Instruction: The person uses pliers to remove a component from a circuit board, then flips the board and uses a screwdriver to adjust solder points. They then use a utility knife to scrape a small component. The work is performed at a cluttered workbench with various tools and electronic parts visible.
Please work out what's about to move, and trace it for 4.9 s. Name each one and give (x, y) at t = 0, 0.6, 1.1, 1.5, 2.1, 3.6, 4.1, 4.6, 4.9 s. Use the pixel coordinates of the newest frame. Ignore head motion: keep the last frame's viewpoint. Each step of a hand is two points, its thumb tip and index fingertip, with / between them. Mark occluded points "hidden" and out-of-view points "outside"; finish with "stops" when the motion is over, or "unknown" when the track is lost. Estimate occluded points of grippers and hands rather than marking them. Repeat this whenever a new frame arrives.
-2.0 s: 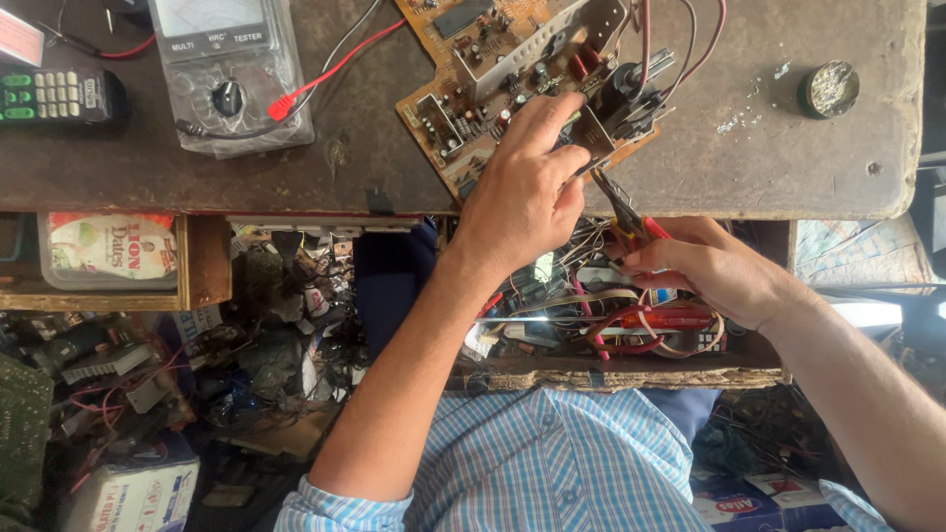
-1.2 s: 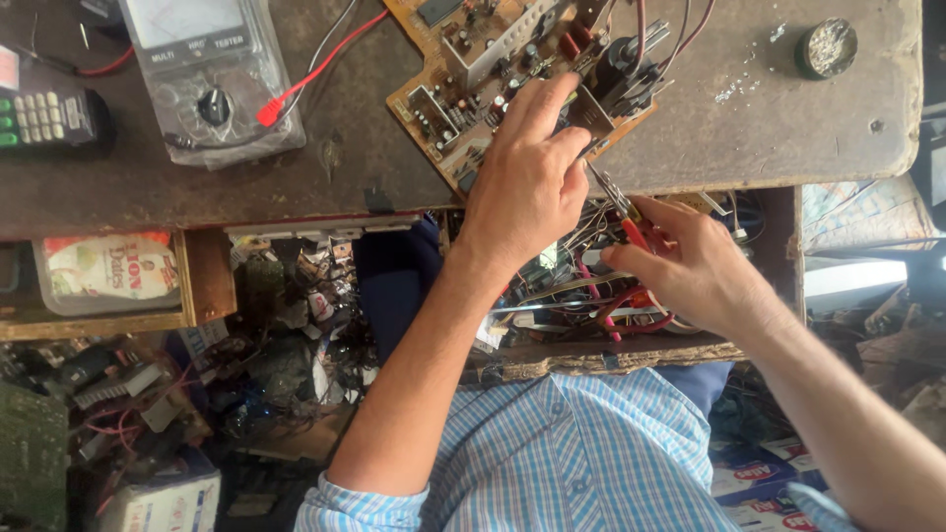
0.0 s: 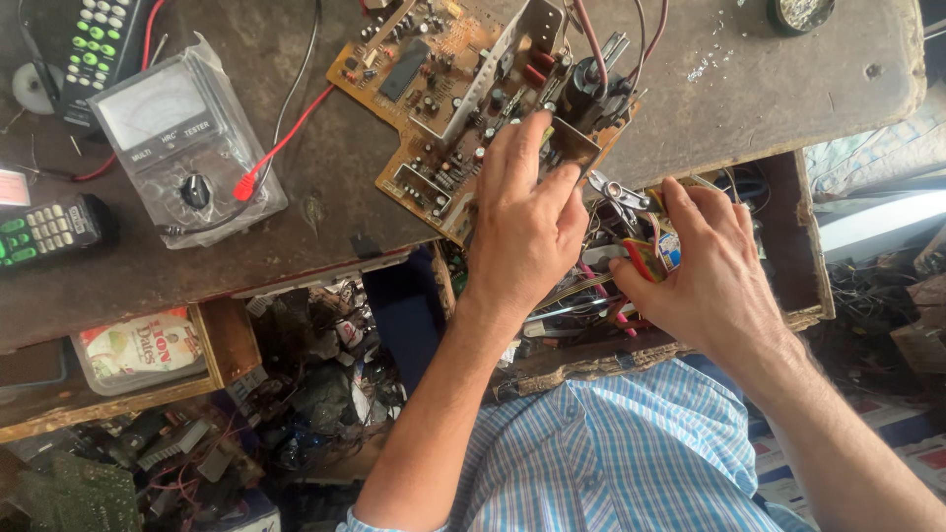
orange and green circuit board: (482, 106) (488, 113) (490, 113) (486, 117) (486, 122) (481, 134) (484, 131) (483, 137) (484, 140)
red and yellow handled pliers: (641, 228) (641, 241) (651, 238) (648, 239) (645, 241) (643, 251) (644, 253) (648, 246) (652, 227)
left hand: (574, 191)/(572, 165) (578, 199)/(577, 174) (582, 200)/(578, 173) (586, 200)/(577, 176) (590, 199)/(579, 180) (570, 221)/(572, 193) (572, 219)/(572, 195) (570, 222)/(570, 198) (570, 231)/(572, 201)
right hand: (621, 270)/(672, 180) (623, 281)/(658, 202) (640, 277)/(655, 203) (634, 279)/(657, 203) (630, 283)/(658, 205) (625, 289)/(622, 254) (627, 292)/(634, 261) (639, 292)/(666, 209) (646, 247)/(679, 186)

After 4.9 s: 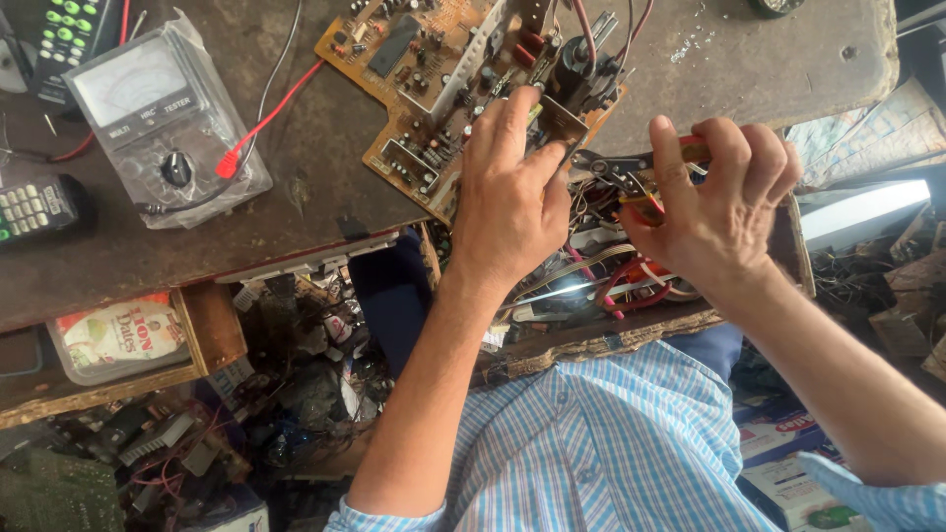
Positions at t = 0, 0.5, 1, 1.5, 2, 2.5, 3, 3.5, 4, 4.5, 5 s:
red and yellow handled pliers: (639, 180) (630, 246) stops
left hand: (558, 175)/(559, 144) (562, 176)/(558, 143) (570, 165)/(576, 134) (573, 164)/(578, 131) (578, 163)/(582, 133) (574, 162)/(576, 132) (575, 160)/(581, 132) (572, 160)/(578, 132) (569, 158)/(580, 129) (574, 158)/(582, 129) (565, 137)/(578, 119)
right hand: (633, 197)/(665, 128) (594, 224)/(603, 194) (596, 148)/(588, 178) (595, 153)/(593, 162) (588, 154)/(590, 167) (593, 164)/(603, 153) (605, 147)/(596, 166) (596, 148)/(594, 161) (590, 159)/(604, 150) (595, 155)/(605, 148) (606, 204)/(617, 194)

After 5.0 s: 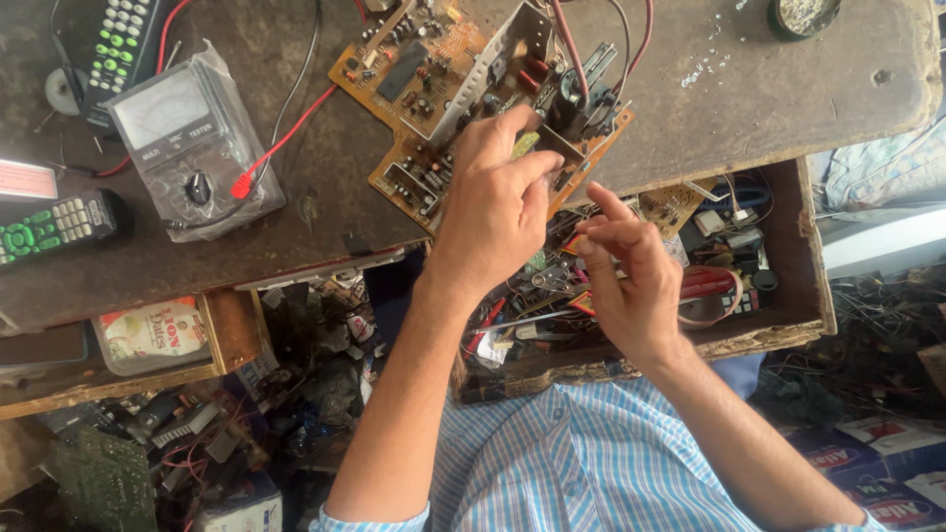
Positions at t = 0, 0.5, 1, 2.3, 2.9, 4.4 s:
orange and green circuit board: (479, 108) (479, 107) (491, 140) stops
left hand: (541, 176)/(555, 157) (545, 178)/(563, 158) (559, 204)/(559, 182) (670, 343)/(669, 329) (680, 348)/(681, 332) (677, 340)/(680, 329)
right hand: (587, 239)/(597, 231) (562, 248)/(575, 237) (612, 242)/(611, 231) (680, 324)/(677, 312) (688, 334)/(686, 317) (690, 331)/(687, 317)

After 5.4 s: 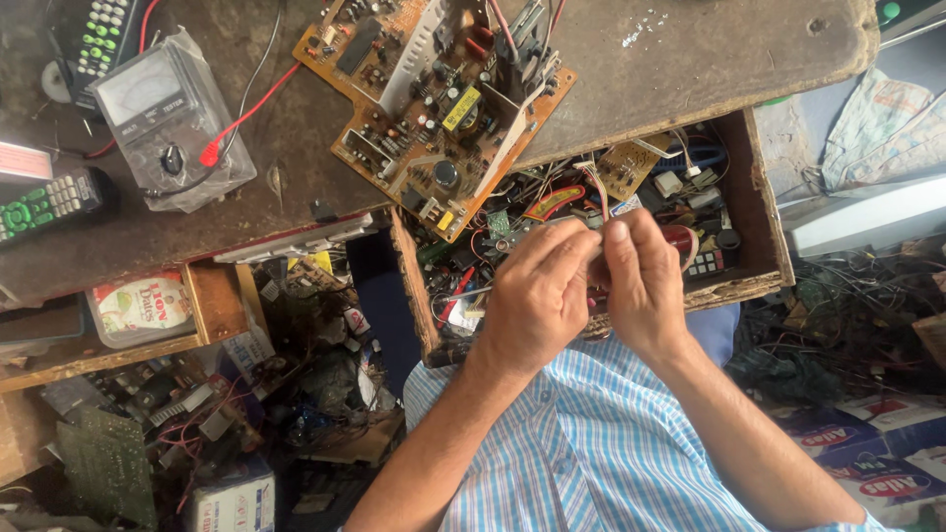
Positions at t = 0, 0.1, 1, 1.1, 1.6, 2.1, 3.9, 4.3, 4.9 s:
orange and green circuit board: (433, 95) (433, 95) (433, 95) (433, 95) (433, 95) (428, 85) (450, 67) outside (371, 71)
small black electronic component: (602, 235) (599, 236) (577, 225) (570, 221) hidden hidden hidden hidden hidden
left hand: (582, 251)/(591, 232) (580, 252)/(588, 230) (561, 238)/(566, 217) (558, 234)/(558, 217) (132, 80)/(118, 64) (475, 137)/(477, 107) (496, 162)/(517, 96) outside (323, 160)/(304, 103)
right hand: (617, 227)/(602, 247) (625, 217)/(598, 247) (657, 188)/(618, 248) (685, 183)/(639, 238) (701, 213)/(729, 261) (693, 214)/(710, 255) (705, 223)/(726, 264) (708, 265)/(720, 293) (649, 285)/(670, 289)

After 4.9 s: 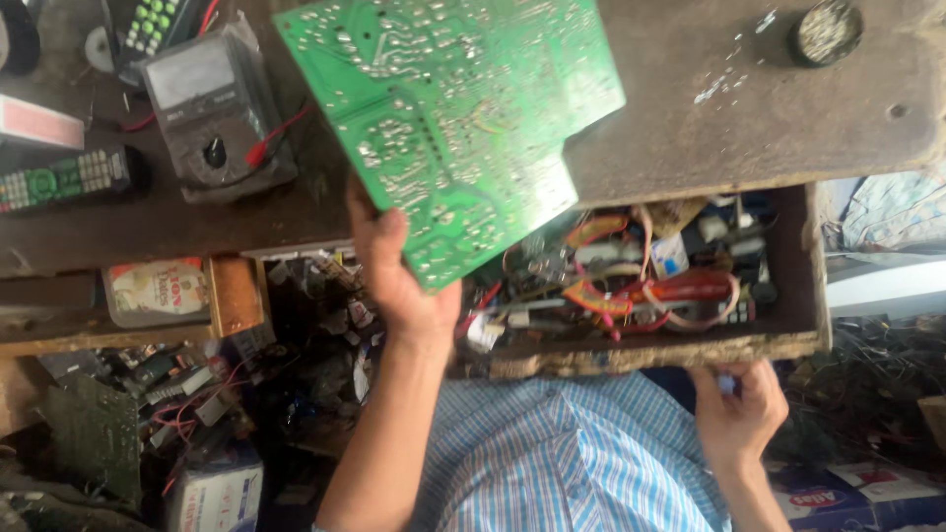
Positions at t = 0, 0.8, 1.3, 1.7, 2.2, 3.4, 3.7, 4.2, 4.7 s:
orange and green circuit board: (455, 118) (448, 144) (424, 142) (431, 149) (414, 166) (424, 147) stops
yellow-handled soldering iron: hidden hidden hidden (823, 338) (838, 170) (548, 272) (548, 272) (560, 256) (566, 251)
wooden drawer full of tools: (633, 284) (615, 232) (615, 232) (615, 232) (615, 232) hidden hidden hidden hidden
left hand: (397, 217)/(374, 139) (405, 250)/(376, 190) (387, 244)/(351, 180) (391, 248)/(358, 186) (387, 271)/(349, 200) (392, 255)/(358, 187) (391, 255)/(358, 186) (389, 253)/(356, 185) (397, 250)/(355, 183)
right hand: (692, 358)/(716, 368) (567, 189)/(554, 173) (536, 247)/(532, 252) (801, 359)/(764, 344) (852, 220)/(884, 189) (577, 296)/(581, 266) (574, 295)/(577, 263) (588, 278)/(581, 251) (598, 275)/(595, 243)

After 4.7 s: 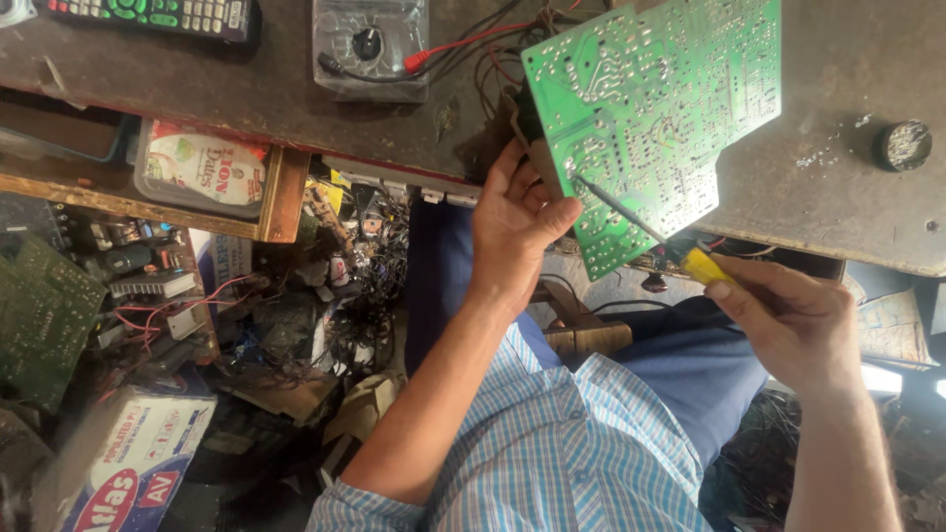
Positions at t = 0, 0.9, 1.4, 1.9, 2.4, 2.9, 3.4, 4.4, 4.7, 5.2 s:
yellow-handled soldering iron: (692, 259) (687, 256) (861, 290) (709, 273) (696, 255) (702, 225) (711, 222) (752, 280) (704, 263) (698, 261)
right hand: (721, 287)/(723, 259) (713, 283)/(710, 258) (811, 312)/(831, 281) (742, 307)/(756, 280) (725, 285)/(735, 252) (741, 256)/(735, 222) (753, 251)/(743, 217) (775, 321)/(802, 295) (731, 297)/(747, 264) (725, 294)/(736, 264)

